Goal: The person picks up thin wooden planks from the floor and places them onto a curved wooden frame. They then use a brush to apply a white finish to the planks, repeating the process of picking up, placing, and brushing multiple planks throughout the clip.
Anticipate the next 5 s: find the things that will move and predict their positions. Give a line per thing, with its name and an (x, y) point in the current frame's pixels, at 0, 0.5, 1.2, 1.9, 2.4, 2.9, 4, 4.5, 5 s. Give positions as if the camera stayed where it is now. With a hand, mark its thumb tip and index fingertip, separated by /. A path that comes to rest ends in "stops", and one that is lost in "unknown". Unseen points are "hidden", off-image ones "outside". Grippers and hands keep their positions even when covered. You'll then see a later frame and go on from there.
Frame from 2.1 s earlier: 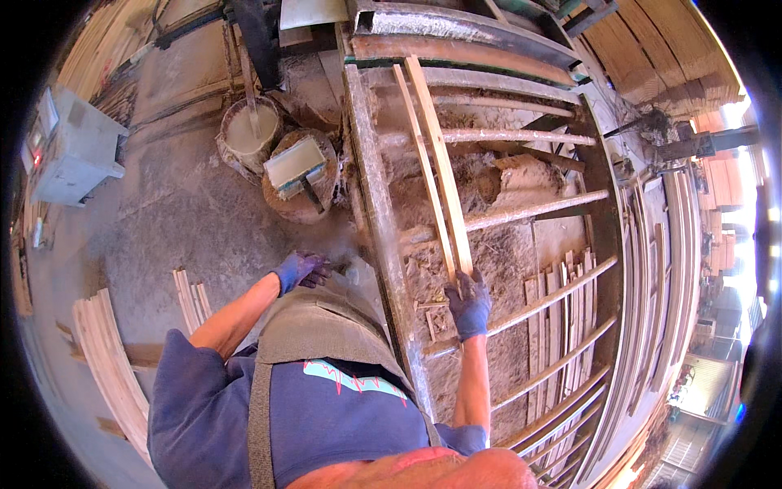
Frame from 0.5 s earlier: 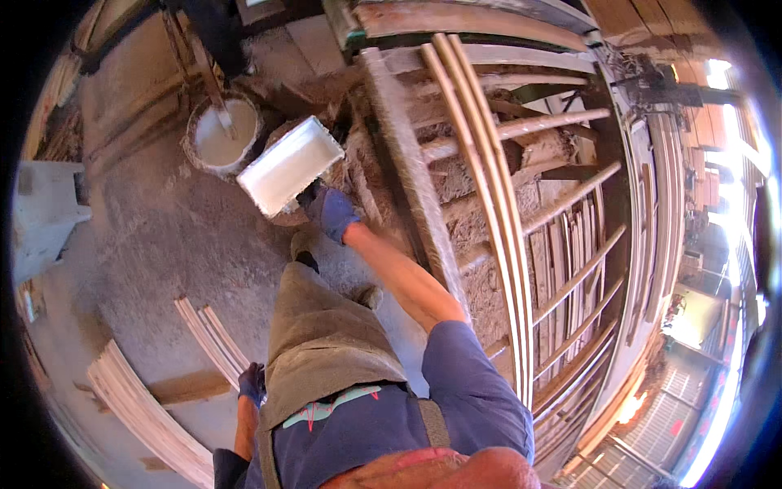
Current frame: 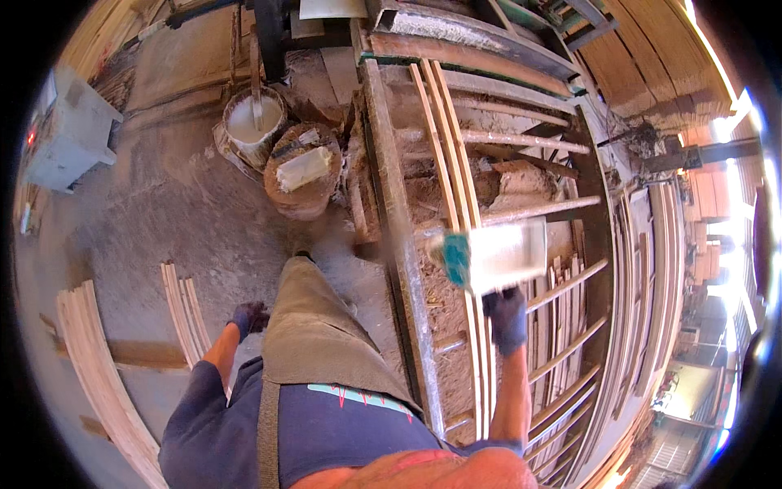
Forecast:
white and teal glue applicator box with handle: (495, 256) (458, 84) (472, 139) (502, 442) outside outside outside outside outside
left hand: (261, 302)/(266, 308) (253, 286)/(261, 292) (255, 306)/(263, 311) (315, 414)/(315, 414) outside outside outside outside outside
right hand: (488, 287)/(486, 286) (461, 102)/(465, 108) (477, 162)/(474, 163) (494, 456)/(494, 449) outside outside outside outside outside

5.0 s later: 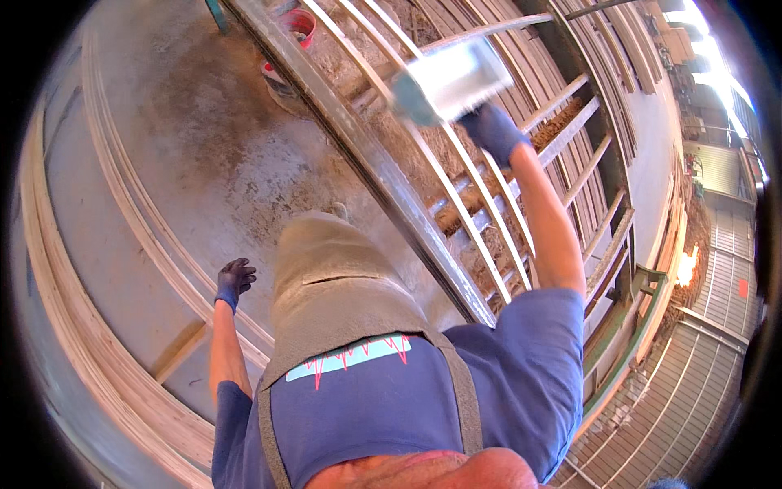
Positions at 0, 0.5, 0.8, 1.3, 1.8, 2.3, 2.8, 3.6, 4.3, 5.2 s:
bunch of three thin wooden strips: (450, 147) (450, 147) (499, 213) (504, 234) outside stops
white and teal glue applicator box with handle: (450, 83) (557, 289) (571, 341) (566, 337) (569, 323) (569, 329) (521, 182) outside hidden hidden
left hand: (240, 260)/(246, 260) (437, 273)/(441, 251) (483, 251)/(489, 241) (493, 239)/(497, 234) (484, 242)/(497, 227) (331, 279)/(324, 275) (290, 300)/(291, 301) (164, 158)/(170, 165) (106, 58)/(110, 61) unknown
right hand: (459, 118)/(458, 113) (550, 297)/(553, 287) (558, 349)/(563, 340) (554, 349)/(556, 344) (555, 332)/(558, 324) (558, 341)/(561, 331) (524, 191)/(525, 185) outside unknown

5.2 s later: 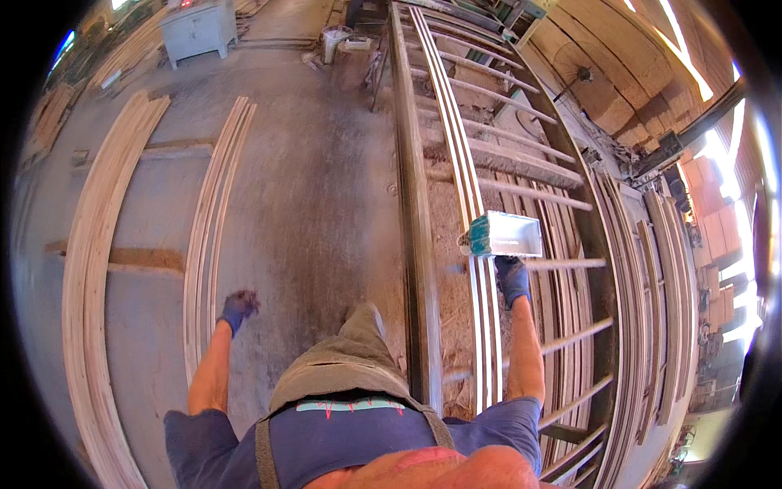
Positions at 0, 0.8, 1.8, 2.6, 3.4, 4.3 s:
bunch of three thin wooden strips: (469, 196) (469, 196) (469, 196) (469, 196) (469, 196) (435, 48)
white and teal glue applicator box with handle: (505, 236) (449, 62) (415, 3) (366, 28) (355, 34) (355, 34)
left hand: (249, 296)/(252, 301) (273, 197)/(275, 203) (309, 63)/(310, 68) (282, 51)/(283, 57) (295, 47)/(295, 50) (409, 36)/(424, 36)
right hand: (494, 258)/(493, 258) (447, 72)/(449, 79) (414, 8)/(415, 11) (365, 32)/(367, 33) (363, 30)/(373, 31) (421, 65)/(430, 66)

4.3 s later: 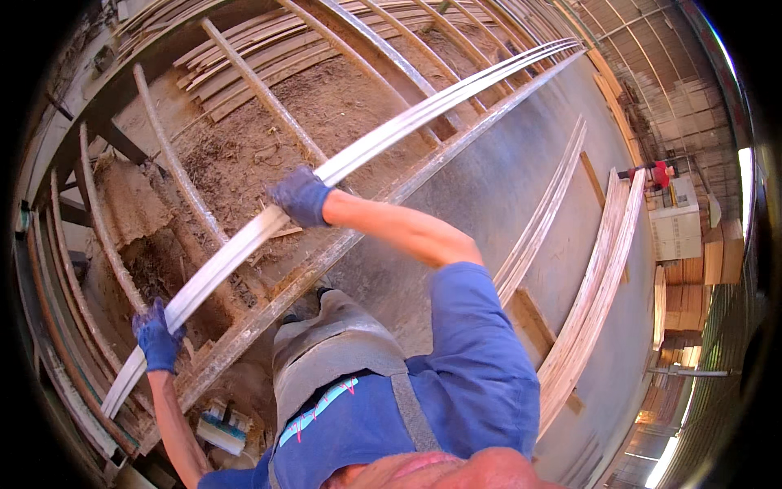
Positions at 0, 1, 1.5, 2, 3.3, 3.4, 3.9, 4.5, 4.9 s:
bunch of three thin wooden strips: (360, 153) (318, 210) stops
stack of long pale wooden planks: hidden hidden (531, 405) (531, 405) (531, 405) (531, 405) (479, 460) (503, 455) (519, 444)
left hand: (178, 333)/(155, 301) (361, 365)/(369, 344) (488, 488)/(492, 482) outside outside outside outside outside (491, 480)/(489, 484)
right hand: (294, 212)/(281, 197) (389, 394)/(395, 383) (398, 486)/(396, 484) outside outside outside (459, 481)/(455, 479) outside outside

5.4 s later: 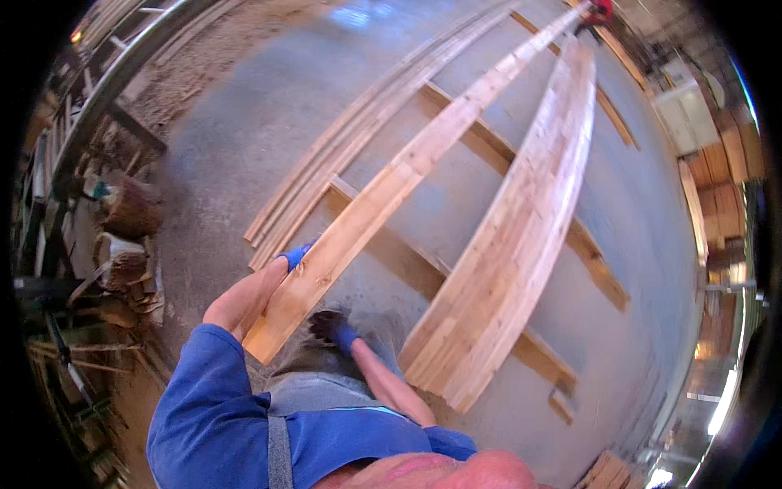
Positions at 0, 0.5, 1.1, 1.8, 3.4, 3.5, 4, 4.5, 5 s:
stack of long pale wooden planks: (409, 169) (372, 123) (239, 76) (186, 36) (101, 63) (99, 66) (106, 68) (106, 85) (106, 103)
left hand: (325, 241)/(334, 258) (217, 242)/(231, 258) (126, 198)/(131, 214) (112, 113)/(115, 126) (108, 55)/(102, 64) (113, 61)/(108, 69) (115, 57)/(110, 62) (119, 57)/(115, 61) (57, 138)/(53, 151)
right hand: (327, 311)/(319, 314) (388, 151)/(371, 156) (232, 100)/(237, 108) (151, 85)/(157, 82) (115, 39)/(111, 37) (112, 41)/(108, 40) (116, 50)/(119, 49) stops

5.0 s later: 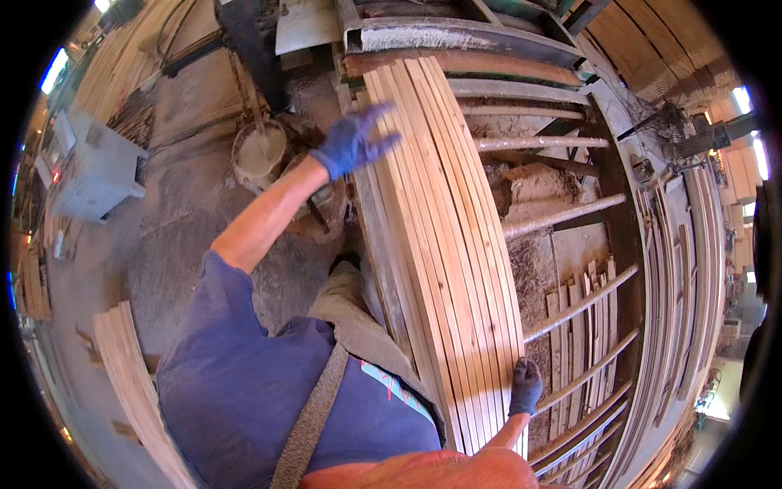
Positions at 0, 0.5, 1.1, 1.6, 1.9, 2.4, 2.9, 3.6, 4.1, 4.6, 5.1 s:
stack of long pale wooden planks: (462, 263) (441, 231) (436, 241) (468, 389) (462, 389) (475, 398) (473, 407) (492, 417) stops
single long pale wooden plank: hidden hidden hidden (520, 373) (516, 369) (516, 380) (508, 388) (575, 383) (563, 394) (604, 351) (604, 351)
left hand: (399, 139)/(392, 110) (386, 73)/(395, 64) (397, 92)/(398, 88) (415, 81)/(420, 79) (402, 67)/(408, 66) (401, 72)/(407, 70) (487, 141)/(489, 144) (528, 145)/(529, 134) (505, 126)/(499, 119) (557, 191)/(567, 190) (502, 209)/(483, 211)
right hand: (523, 358)/(520, 359) (506, 289)/(507, 293) (497, 288)/(504, 287) (493, 257)/(491, 275) (492, 256)/(490, 275) (507, 271)/(498, 282) (483, 274)/(474, 272) (548, 302)/(586, 291) (538, 318)/(560, 308) (540, 291)/(543, 289) (485, 306)/(482, 299)

